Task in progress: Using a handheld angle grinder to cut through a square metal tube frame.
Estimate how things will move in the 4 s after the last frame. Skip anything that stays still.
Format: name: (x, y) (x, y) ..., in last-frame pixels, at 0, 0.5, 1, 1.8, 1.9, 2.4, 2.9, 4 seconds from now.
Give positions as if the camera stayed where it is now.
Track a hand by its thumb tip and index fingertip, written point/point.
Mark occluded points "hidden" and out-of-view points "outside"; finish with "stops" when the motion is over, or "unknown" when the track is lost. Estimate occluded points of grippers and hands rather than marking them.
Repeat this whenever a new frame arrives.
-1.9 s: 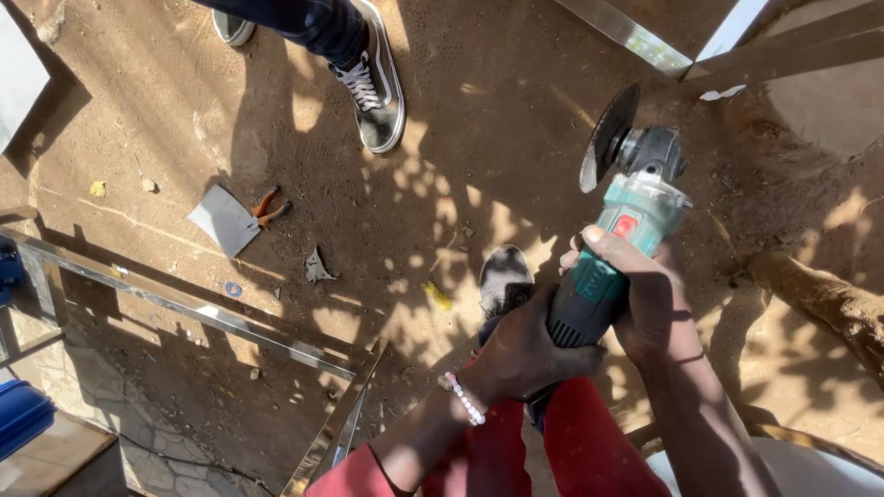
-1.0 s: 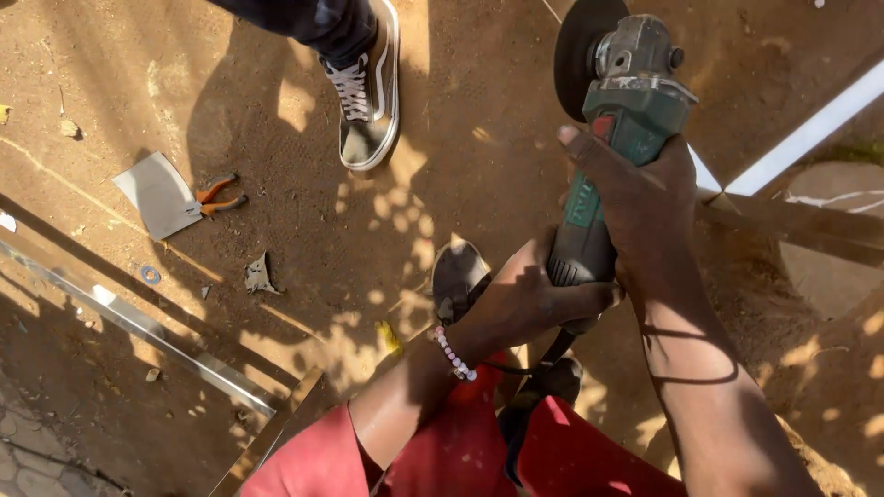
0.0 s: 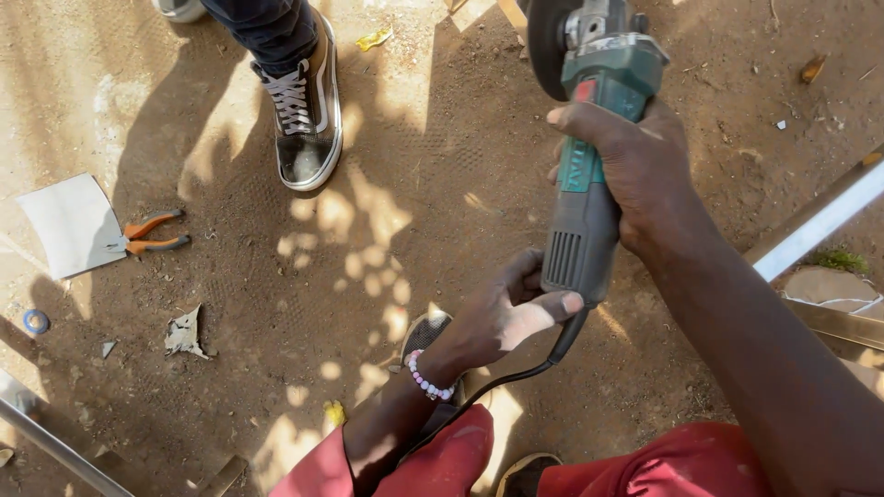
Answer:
teal and grey corded angle grinder: (597, 133) (614, 127) (648, 110) (705, 104) (720, 103) (673, 71) (651, 96) (627, 116)
left hand: (576, 301)/(581, 266) (592, 304)/(598, 270) (500, 386)/(506, 382) (529, 296)/(531, 278) (497, 309)/(509, 307) (469, 329)/(462, 318) (469, 324)/(460, 331) (469, 324)/(462, 329)
right hand: (554, 116)/(581, 100) (574, 113)/(597, 94) (614, 90)/(637, 85) (683, 77)/(686, 80) (700, 69)/(704, 74) (690, 7)/(669, 32) (604, 74)/(629, 65) (563, 104)/(589, 85)

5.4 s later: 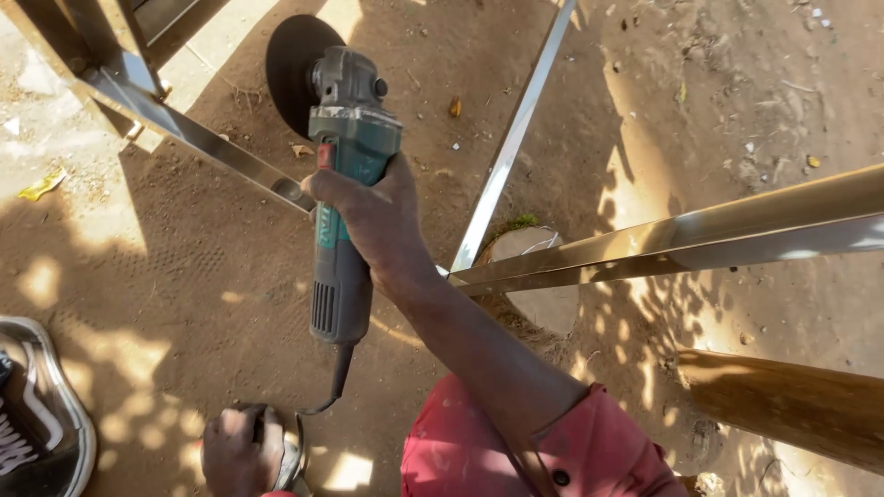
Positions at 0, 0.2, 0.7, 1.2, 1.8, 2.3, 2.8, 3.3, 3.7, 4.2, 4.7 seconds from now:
teal and grey corded angle grinder: (347, 182) (353, 180) (364, 178) (353, 179) (348, 192) (337, 190) (309, 212) (294, 206) (313, 207) (331, 205) (354, 193)
left hand: (268, 412)/(263, 407) (284, 427)/(269, 408) (265, 410)/(268, 406) (274, 409)/(274, 411) (277, 405)/(271, 408) (278, 407)/(274, 413) (280, 409)/(276, 412) (282, 418)/(277, 412) (282, 417)/(278, 415) (280, 416)/(276, 410) (278, 410)/(274, 409)
right hand: (310, 182)/(334, 150) (315, 181)/(337, 146) (332, 178)/(346, 151) (318, 181)/(337, 153) (298, 184)/(335, 170) (291, 187)/(321, 160) (261, 223)/(288, 192) (245, 216)/(267, 189) (266, 204)/(293, 187) (286, 200)/(309, 186) (314, 186)/(336, 165)

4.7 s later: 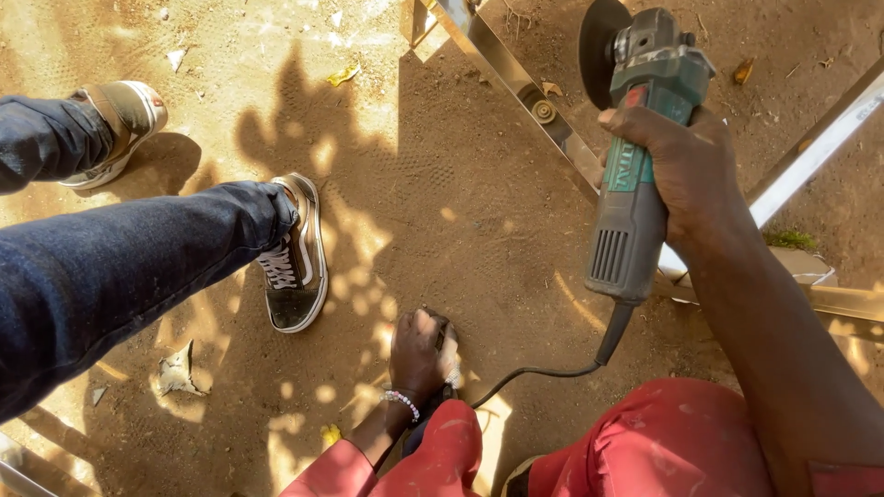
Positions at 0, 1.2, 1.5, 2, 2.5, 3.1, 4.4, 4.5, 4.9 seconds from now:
teal and grey corded angle grinder: (644, 141) (624, 325) (625, 333) (623, 327) (630, 318) (645, 316) (644, 320) (640, 324) (626, 332)
left hand: (447, 326)/(444, 324) (574, 127)/(528, 133) (556, 122)/(534, 125) (555, 112)/(528, 127) (561, 112)/(541, 131) (555, 114)/(534, 133) stops
right hand: (608, 122)/(630, 104) (581, 334)/(621, 313) (583, 343)/(637, 336) (587, 329)/(642, 326) (599, 313)/(643, 308) (611, 308)/(641, 305) (612, 311)/(643, 303) (609, 313)/(639, 305) (593, 328)/(625, 314)

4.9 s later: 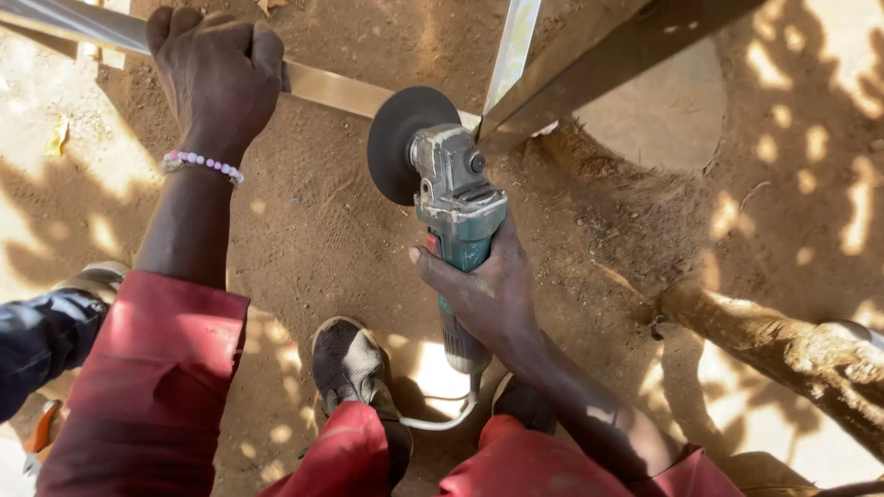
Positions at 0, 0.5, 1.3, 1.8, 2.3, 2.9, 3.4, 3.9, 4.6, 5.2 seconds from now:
teal and grey corded angle grinder: (461, 232) (461, 243) (454, 238) (452, 234) (468, 275) (644, 247) (636, 169) (591, 136) (557, 129) (556, 134)
left hand: (260, 32)/(266, 68) (262, 31)/(248, 74) (255, 34)/(262, 79) (241, 40)/(252, 85) (240, 35)/(253, 85) (233, 34)/(241, 84) (222, 42)/(248, 88) (216, 43)/(238, 87) (219, 41)/(238, 86) (221, 42)/(224, 88)
right hand: (415, 253)/(457, 210) (419, 269)/(459, 218) (404, 247)/(461, 211) (402, 241)/(453, 212) (429, 300)/(458, 238) (609, 260)/(628, 224) (594, 184)/(642, 132) (554, 184)/(618, 133) (535, 187)/(591, 119) (535, 188)/(585, 118)

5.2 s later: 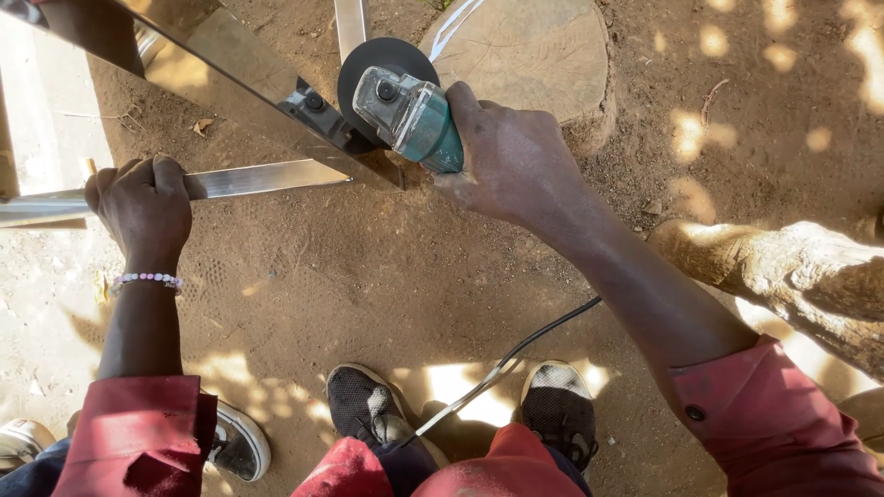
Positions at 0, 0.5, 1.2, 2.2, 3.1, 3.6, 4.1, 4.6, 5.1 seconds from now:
teal and grey corded angle grinder: (424, 127) (421, 123) (427, 123) (429, 120) (462, 124) (514, 184) (508, 218) (502, 249) (488, 289)
left hand: (160, 167)/(178, 200) (160, 165)/(179, 198) (162, 165)/(180, 198) (165, 165)/(198, 194) (168, 168)/(198, 201) (191, 163)/(206, 198) (323, 164)/(277, 185) (347, 167)/(295, 182) (269, 153)/(280, 182)
right hand: (430, 184)/(446, 101) (431, 180)/(447, 100) (434, 183)/(450, 100) (434, 178)/(454, 101) (443, 181)/(486, 106) (469, 205)/(498, 157) (470, 231)/(498, 193) (467, 265)/(495, 223) (451, 325)/(480, 268)

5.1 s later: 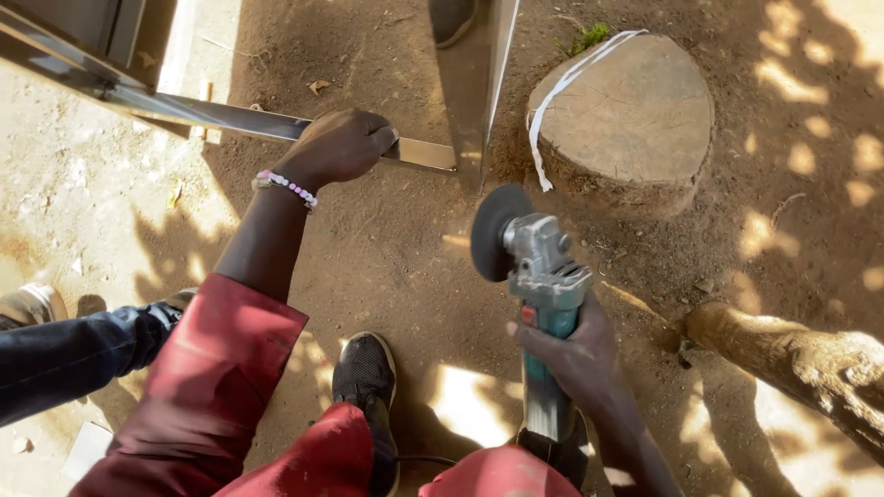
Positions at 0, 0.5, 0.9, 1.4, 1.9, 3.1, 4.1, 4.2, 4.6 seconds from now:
teal and grey corded angle grinder: (548, 311) (446, 270) (346, 148) (353, 229) (398, 232) (407, 219) (414, 221) (414, 221) (414, 214)
left hand: (391, 132)/(387, 159) (327, 101)/(323, 143) (319, 109)/(309, 134) (305, 104)/(308, 140) (300, 113)/(305, 143) (302, 111)/(302, 139) (308, 114)/(308, 127) stops
right hand: (508, 330)/(542, 291) (414, 301)/(446, 238) (282, 143)/(325, 125) (291, 222)/(383, 209) (353, 222)/(412, 227) (365, 203)/(421, 222) (376, 208)/(430, 219) (375, 208)/(431, 217) (371, 203)/(433, 212)

